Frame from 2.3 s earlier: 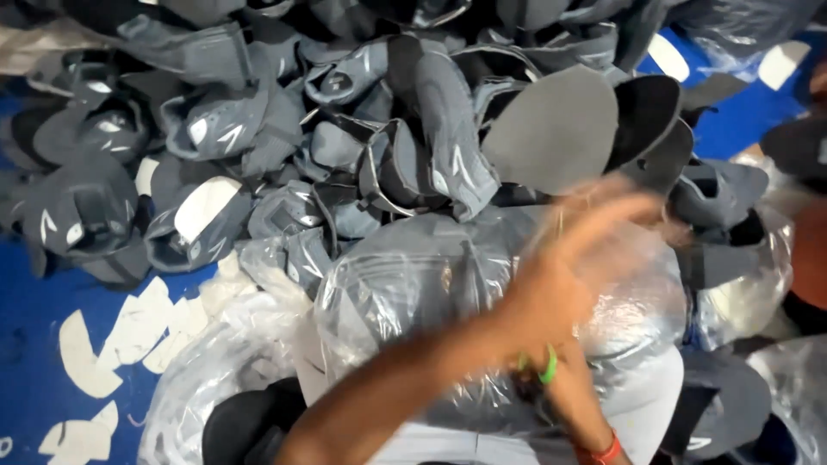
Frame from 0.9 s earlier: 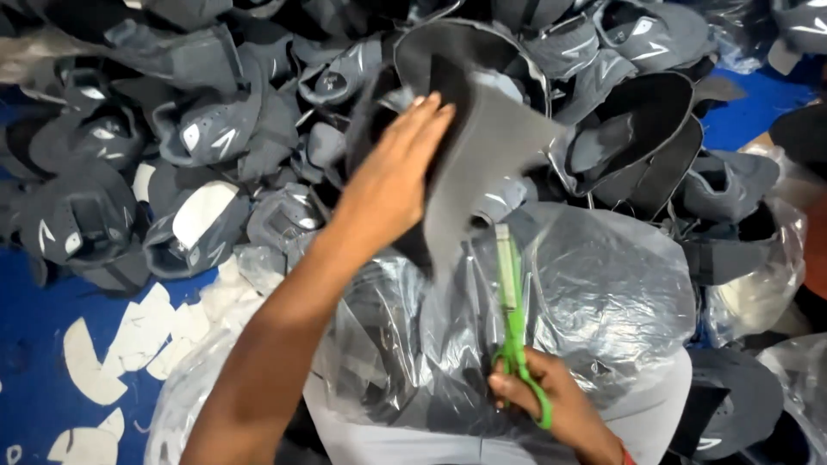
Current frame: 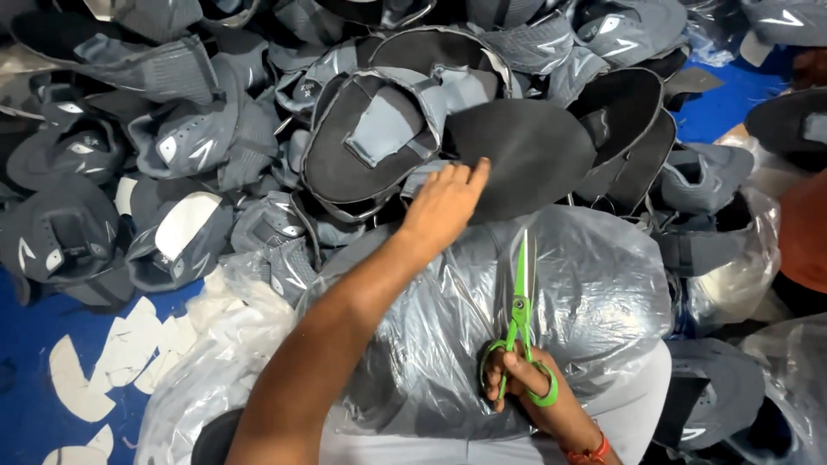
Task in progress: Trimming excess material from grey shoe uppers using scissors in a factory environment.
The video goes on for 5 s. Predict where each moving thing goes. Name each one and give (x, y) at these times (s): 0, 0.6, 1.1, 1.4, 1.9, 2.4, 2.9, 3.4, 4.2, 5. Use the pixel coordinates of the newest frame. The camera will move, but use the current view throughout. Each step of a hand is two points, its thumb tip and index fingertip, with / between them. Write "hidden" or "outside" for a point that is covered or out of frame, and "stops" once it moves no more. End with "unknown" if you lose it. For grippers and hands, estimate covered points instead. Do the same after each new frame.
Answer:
green-handled scissors: (521, 310) (518, 307) (508, 309) (511, 310) (502, 305) (431, 297) (419, 289) (410, 267) (513, 259) (360, 345)
dark grey flat fabric piece: (519, 155) (366, 99) (112, 182) stops
grey knit shoe upper: (375, 139) (375, 139) (375, 139) (352, 140) (333, 150) (232, 185) (225, 150) (168, 199) (335, 273) outside
left hand: (462, 206)/(478, 157) (332, 153)/(321, 106) (343, 180)/(339, 156) (353, 164)/(301, 139) (330, 164)/(309, 153) (286, 199)/(284, 188) (264, 207)/(277, 201) (245, 218)/(268, 205) (355, 289)/(336, 274) (179, 286)/(146, 265)
right hand: (509, 353)/(497, 376) (507, 351)/(496, 369) (499, 353)/(489, 376) (500, 353)/(490, 376) (500, 351)/(490, 377) (516, 313)/(410, 381) (484, 319)/(432, 368) (470, 303)/(428, 349) (426, 315)/(424, 300) (415, 388)/(375, 414)

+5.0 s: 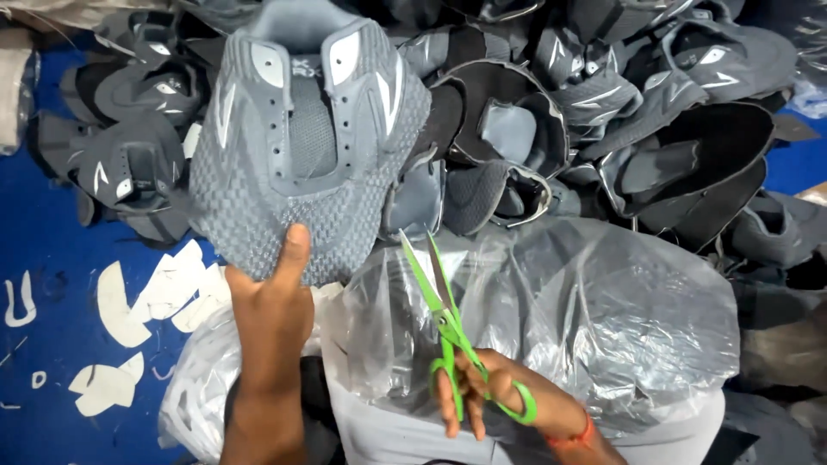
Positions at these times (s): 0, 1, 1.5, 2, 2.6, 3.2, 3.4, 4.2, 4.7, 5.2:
green-handled scissors: (446, 323) (411, 310) (431, 323) (523, 263) (553, 291) (616, 263) (646, 245) (531, 327) stops
grey knit shoe upper: (308, 145) (273, 234) (273, 236) (129, 199) (564, 242) (454, 268) (495, 270) (422, 240) (417, 251) (422, 238)
left hand: (297, 230)/(263, 205) (302, 277)/(292, 249) (312, 291)/(286, 263) (165, 265)/(108, 246) (445, 317)/(458, 267) (443, 330)/(429, 284) (453, 357)/(467, 314) (466, 315)/(454, 281) (480, 320)/(472, 292) (450, 307)/(446, 293)
right hand: (508, 374)/(445, 392) (468, 338)/(415, 381) (499, 352)/(438, 392) (496, 316)/(481, 332) (517, 321)/(530, 314) (533, 304)/(539, 278) (549, 292)/(568, 269) (511, 384)/(551, 375) (505, 379)/(548, 377) (516, 367)/(559, 375)

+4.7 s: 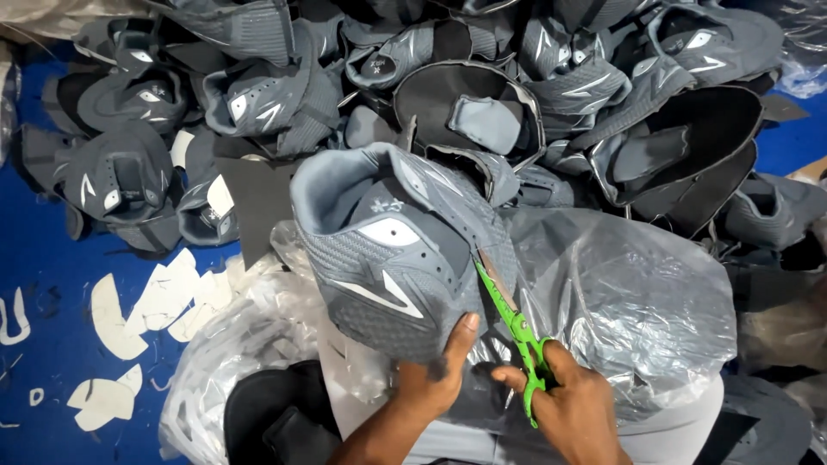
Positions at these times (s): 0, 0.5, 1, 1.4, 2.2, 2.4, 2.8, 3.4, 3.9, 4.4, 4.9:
green-handled scissors: (519, 327) (524, 326) (521, 334) (513, 337) (630, 269) (645, 257) (693, 238) (582, 275) (568, 297) (585, 305) (570, 308)
grey knit shoe upper: (403, 252) (409, 238) (441, 246) (438, 249) (511, 212) (506, 255) (524, 208) (475, 182) (463, 197) (469, 201) (479, 209)
left hand: (470, 319)/(462, 291) (440, 307)/(436, 292) (439, 300)/(433, 269) (459, 311)/(454, 282) (455, 306)/(458, 289) (455, 289)/(455, 256) (460, 278)/(458, 255) (446, 248)/(450, 230) (440, 264)/(433, 231) (445, 263)/(447, 240) (451, 267)/(455, 247)
right hand: (499, 376)/(542, 373) (509, 364)/(552, 370) (503, 380)/(553, 372) (494, 374)/(541, 375) (603, 312)/(571, 308) (579, 297)/(559, 258) (580, 288)/(588, 258) (527, 320)/(529, 312) (554, 336)/(597, 336) (571, 337)/(620, 351) (569, 340)/(612, 342)

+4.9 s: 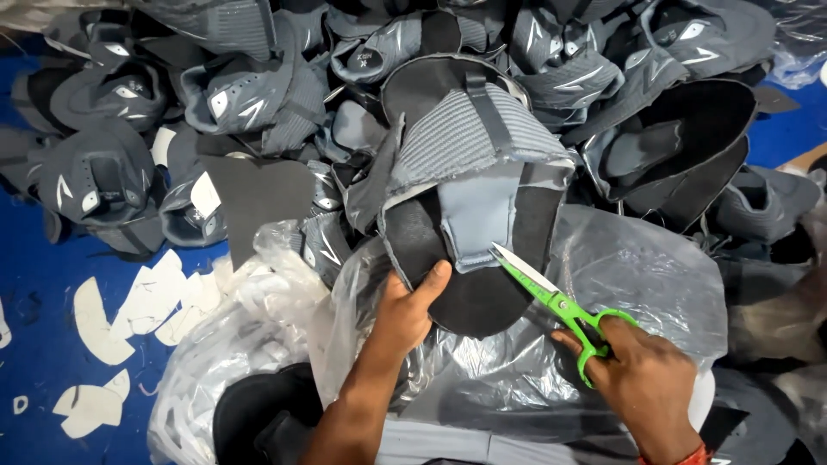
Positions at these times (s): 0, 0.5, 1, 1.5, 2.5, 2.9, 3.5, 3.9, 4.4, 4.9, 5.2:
green-handled scissors: (563, 306) (552, 316) (535, 316) (530, 321) (564, 321) (643, 264) (670, 263) (639, 267) (579, 244) (576, 242) (566, 250)
grey knit shoe upper: (470, 207) (445, 198) (455, 206) (469, 213) (446, 188) (538, 245) (556, 225) (526, 250) hidden hidden hidden
grey knit shoe upper: (380, 181) (380, 181) (380, 181) (380, 181) (380, 181) (380, 181) (380, 181) (380, 181) (380, 181) (385, 161) (367, 125)
left hand: (442, 267)/(447, 246) (449, 285)/(440, 249) (424, 260)/(428, 233) (432, 261)/(440, 240) (413, 250)/(411, 226) (483, 286)/(443, 240) (520, 407)/(524, 361) (455, 283)/(444, 234) (528, 231)/(489, 189) (385, 162)/(359, 145) (331, 164)/(362, 102)
right hand: (563, 339)/(605, 340) (542, 350)/(584, 347) (529, 352)/(576, 356) (521, 358)/(567, 354) (541, 358)/(563, 351) (551, 305)/(562, 275) (568, 287)/(577, 264) (563, 297)/(555, 253) (578, 266)/(536, 276) (558, 267)/(529, 278) (546, 280)/(520, 289)

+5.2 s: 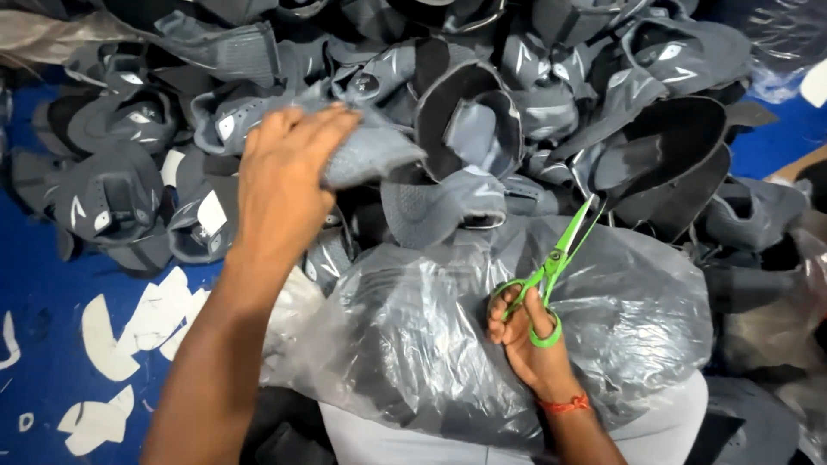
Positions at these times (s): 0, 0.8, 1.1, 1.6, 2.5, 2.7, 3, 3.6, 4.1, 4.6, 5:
green-handled scissors: (554, 261) (445, 233) (508, 238) (475, 272) (539, 256) (509, 262) (516, 270) (605, 255) (622, 289) (593, 276) (507, 333)
grey knit shoe upper: (355, 145) (336, 188) (215, 149) (250, 134) (497, 154) (493, 146) (504, 145) (489, 265) (498, 282) (464, 264) (391, 235)
left hand: (321, 182)/(350, 123) (348, 266)/(366, 251) (170, 161)/(149, 137) (223, 183)/(206, 116) (400, 241)/(399, 227) (439, 183)/(418, 168) (483, 163)/(458, 164) (411, 259)/(410, 227) (438, 288)/(420, 257) (436, 301)/(445, 276) (409, 297)/(404, 262)
right hand: (536, 291)/(511, 300) (455, 264)/(461, 299) (485, 292)/(490, 308) (484, 308)/(514, 310) (529, 292)/(526, 305) (508, 300)/(509, 322) (513, 311)/(512, 334) (537, 301)/(542, 263) (528, 326)/(548, 312) (526, 321)/(547, 318) (487, 386)/(530, 371)

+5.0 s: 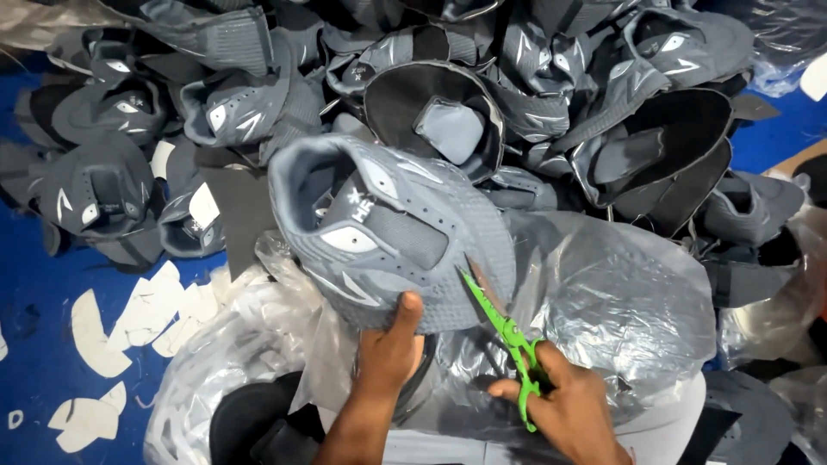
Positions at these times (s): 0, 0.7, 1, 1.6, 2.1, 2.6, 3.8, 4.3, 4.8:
green-handled scissors: (510, 332) (515, 322) (517, 321) (505, 334) (503, 335) (610, 279) (594, 306) (660, 270) (627, 281)
grey knit shoe upper: (394, 235) (408, 247) (408, 241) (408, 239) (419, 244) (396, 244) (475, 272) (462, 274) (413, 253)
left hand: (412, 298)/(406, 262) (432, 309)/(426, 271) (428, 305)/(421, 269) (419, 283)/(411, 247) (425, 287)/(419, 252) (381, 314)/(362, 277) (477, 325)/(427, 256) (478, 322)/(444, 303) (394, 242)/(370, 220)
right hand: (491, 386)/(534, 370) (498, 368)/(545, 368) (505, 362)/(549, 367) (489, 377)/(540, 368) (491, 372)/(536, 367) (550, 325)/(560, 320) (506, 347)/(531, 331) (528, 304)/(559, 288) (549, 329)/(563, 322)

